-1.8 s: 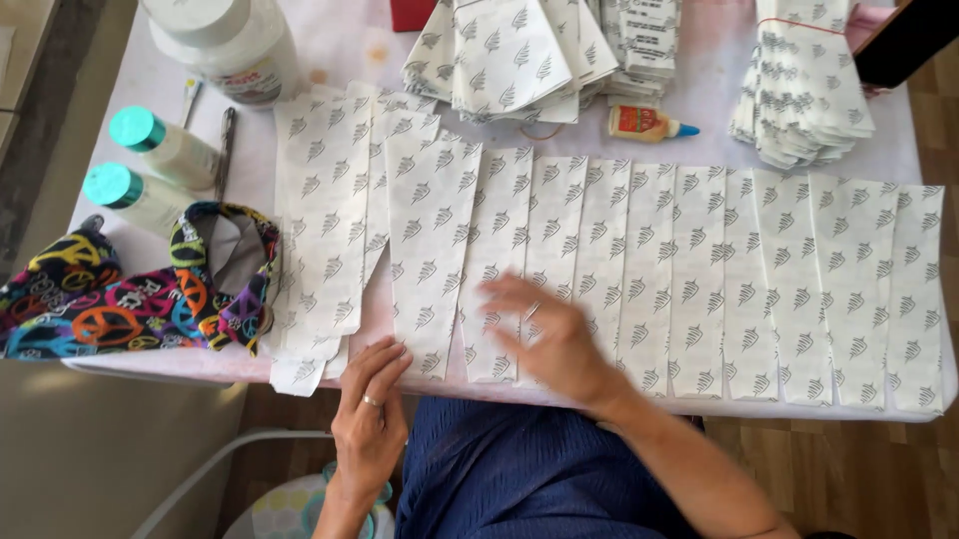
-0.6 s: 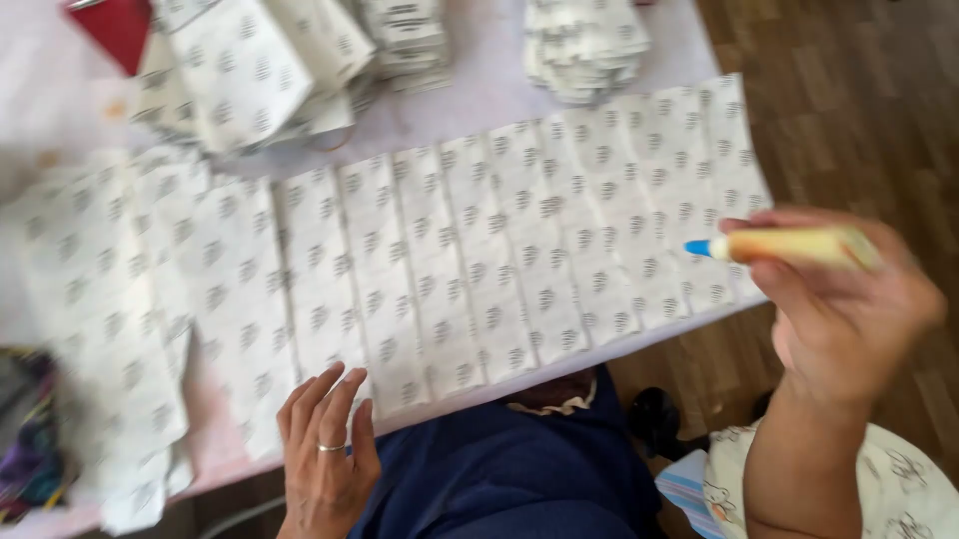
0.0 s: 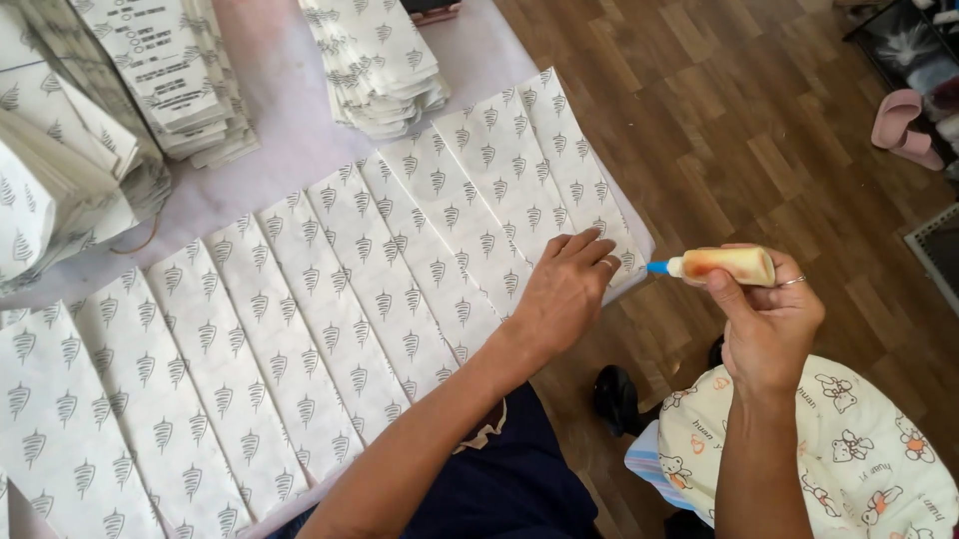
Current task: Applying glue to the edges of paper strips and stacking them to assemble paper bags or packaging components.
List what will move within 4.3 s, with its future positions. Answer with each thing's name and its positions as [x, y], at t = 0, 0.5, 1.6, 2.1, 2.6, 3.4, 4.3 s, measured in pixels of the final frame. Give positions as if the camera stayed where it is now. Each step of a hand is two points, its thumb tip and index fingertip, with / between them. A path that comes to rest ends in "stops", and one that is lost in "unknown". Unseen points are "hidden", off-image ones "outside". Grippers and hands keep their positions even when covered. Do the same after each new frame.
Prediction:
small glue bottle with blue tip: [719, 266] [721, 262] [726, 258] [681, 263] [679, 266] [669, 286] [645, 291]
left hand: [585, 274]/[603, 272] [617, 273]/[606, 266] [630, 284]/[610, 260] [588, 262]/[611, 248] [590, 261]/[612, 253] [573, 314]/[571, 286] [566, 294]/[573, 282]
right hand: [713, 271]/[737, 257] [711, 266]/[742, 259] [722, 259]/[750, 259] [673, 268]/[697, 261] [673, 272]/[700, 262] [662, 293]/[684, 284] [641, 305]/[661, 289]

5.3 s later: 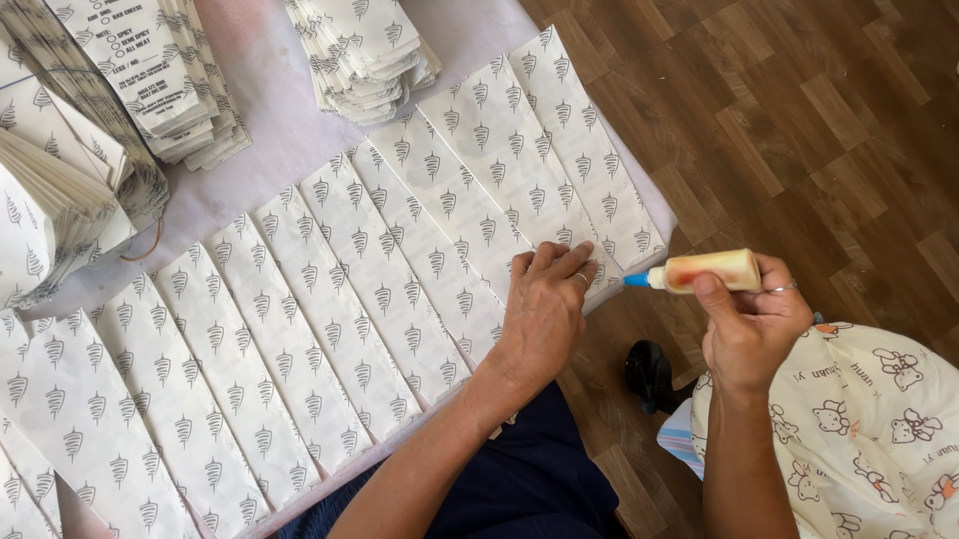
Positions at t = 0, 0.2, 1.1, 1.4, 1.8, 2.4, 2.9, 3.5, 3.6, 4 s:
small glue bottle with blue tip: [704, 273] [695, 281] [587, 314] [631, 299] [592, 310] [602, 316] [527, 345] [546, 337] [539, 341] [590, 318]
left hand: [564, 289]/[593, 266] [554, 273]/[577, 260] [552, 344]/[535, 301] [544, 322]/[535, 302] [519, 304]/[535, 303] [483, 341]/[482, 334] [500, 376]/[481, 334] [482, 346]/[480, 335] [476, 342]/[480, 336] [452, 345]/[467, 343]
right hand: [705, 273]/[733, 262] [699, 285]/[726, 271] [582, 325]/[596, 300] [617, 308]/[634, 286] [591, 321]/[603, 296] [597, 323]/[613, 297] [522, 360]/[531, 332] [540, 350]/[551, 322] [533, 353]/[543, 325] [585, 328]/[597, 302]

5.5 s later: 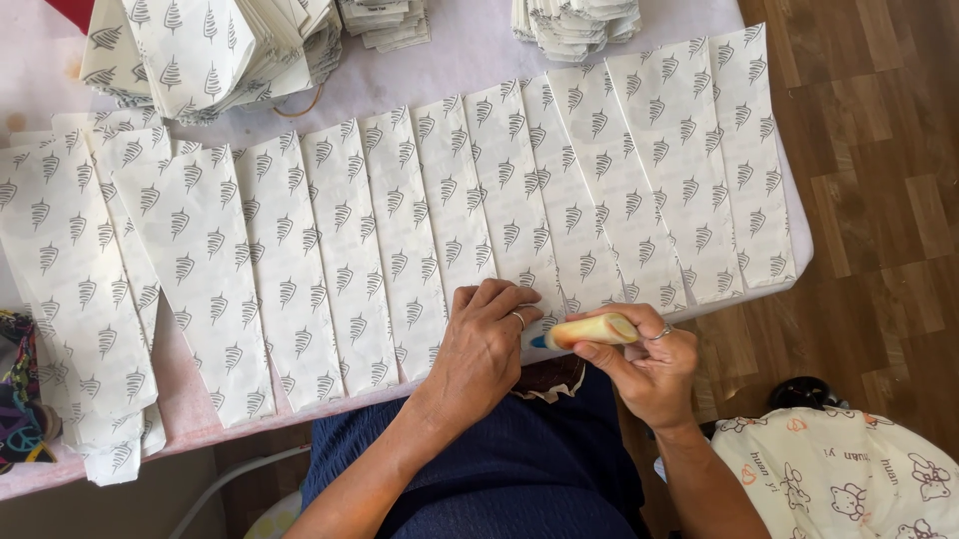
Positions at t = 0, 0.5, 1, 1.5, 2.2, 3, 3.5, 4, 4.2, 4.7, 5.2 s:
small glue bottle with blue tip: [590, 331] [591, 334] [510, 349] [551, 343] [554, 344] [470, 355] [454, 360] [492, 349] [440, 358] [380, 375] [394, 373]
left hand: [520, 316]/[536, 320] [476, 337]/[480, 336] [478, 381]/[475, 340] [475, 353]/[476, 338] [413, 340]/[420, 334] [423, 385]/[412, 359] [394, 360]/[410, 361] [350, 359]/[367, 357] [352, 383]/[349, 375] [357, 409]/[344, 380] [339, 385]/[345, 375]
right hand: [583, 343]/[596, 319] [584, 348]/[597, 320] [500, 367]/[510, 336] [542, 358]/[554, 328] [546, 356]/[561, 325] [461, 372]/[469, 340] [447, 377]/[456, 343] [482, 362]/[492, 329] [433, 374]/[441, 341] [370, 394]/[374, 361] [383, 391]/[388, 357]

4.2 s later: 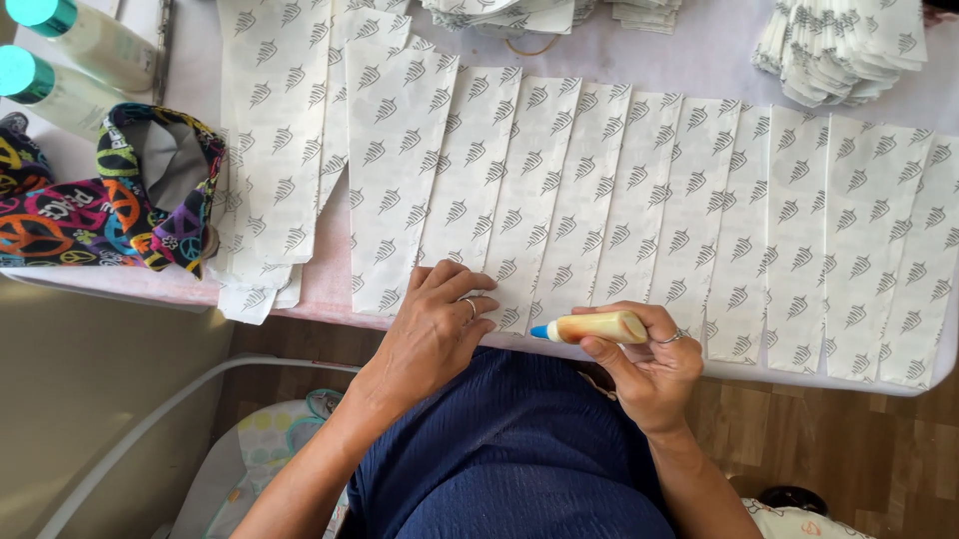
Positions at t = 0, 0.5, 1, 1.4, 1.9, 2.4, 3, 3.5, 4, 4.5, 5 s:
small glue bottle with blue tip: [596, 328] [541, 321] [553, 325] [585, 330] [513, 317] [496, 311] [465, 311] [501, 310] [383, 296] [432, 300] [383, 301]
left hand: [492, 320]/[494, 311] [488, 345]/[491, 314] [484, 316]/[493, 310] [465, 307]/[489, 313] [435, 331]/[434, 311] [435, 336]/[435, 308] [413, 305]/[435, 306] [367, 294]/[368, 290] [353, 332]/[359, 299] [360, 315]/[361, 293] [344, 324]/[362, 293]
right hand: [585, 339]/[603, 313] [523, 335]/[538, 307] [533, 337]/[550, 308] [568, 340]/[586, 311] [493, 329]/[510, 301] [473, 325]/[484, 297] [448, 325]/[462, 296] [480, 323]/[495, 292] [366, 310]/[374, 285] [411, 314]/[419, 284] [368, 315]/[375, 286]

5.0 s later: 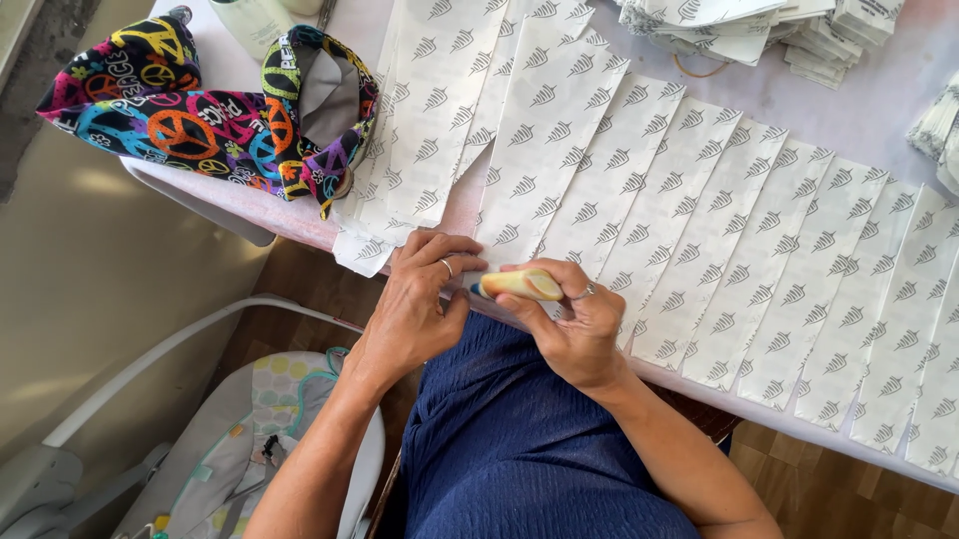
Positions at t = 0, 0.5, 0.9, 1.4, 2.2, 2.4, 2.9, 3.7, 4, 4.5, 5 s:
small glue bottle with blue tip: [520, 284] [809, 230] [822, 86] [819, 107] stops
left hand: [459, 296]/[488, 271] [472, 276]/[501, 254] [573, 278]/[604, 255] [821, 366]/[781, 373] outside outside outside/[956, 485] [947, 468]/[927, 465] [938, 463]/[932, 457] [940, 469]/outside [955, 463]/outside
right hand: [506, 295]/[523, 268] [843, 208]/[861, 185] [801, 100]/[815, 59] outside outside outside outside outside outside outside outside

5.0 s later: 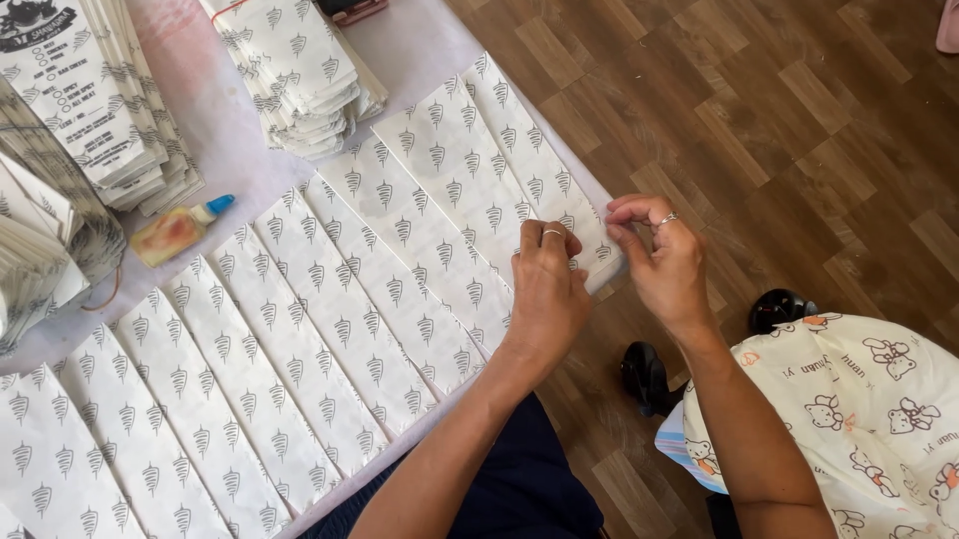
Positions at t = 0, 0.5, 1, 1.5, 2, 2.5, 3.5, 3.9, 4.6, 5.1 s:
left hand: [579, 272]/[574, 256] [543, 315]/[539, 309] [537, 321]/[538, 319] [529, 326]/[540, 322] [540, 310]/[537, 320] [539, 318]/[533, 320] [544, 320]/[532, 301] [546, 310]/[538, 300] [491, 345]/[506, 325] [493, 354]/[488, 348]
right hand: [606, 227]/[614, 221] [572, 297]/[563, 286] [573, 298]/[568, 289] [583, 297]/[571, 295] [568, 292]/[568, 298] [559, 294]/[566, 282] [546, 286]/[562, 270] [562, 275]/[562, 271] [550, 296]/[538, 280] [528, 332]/[518, 324]

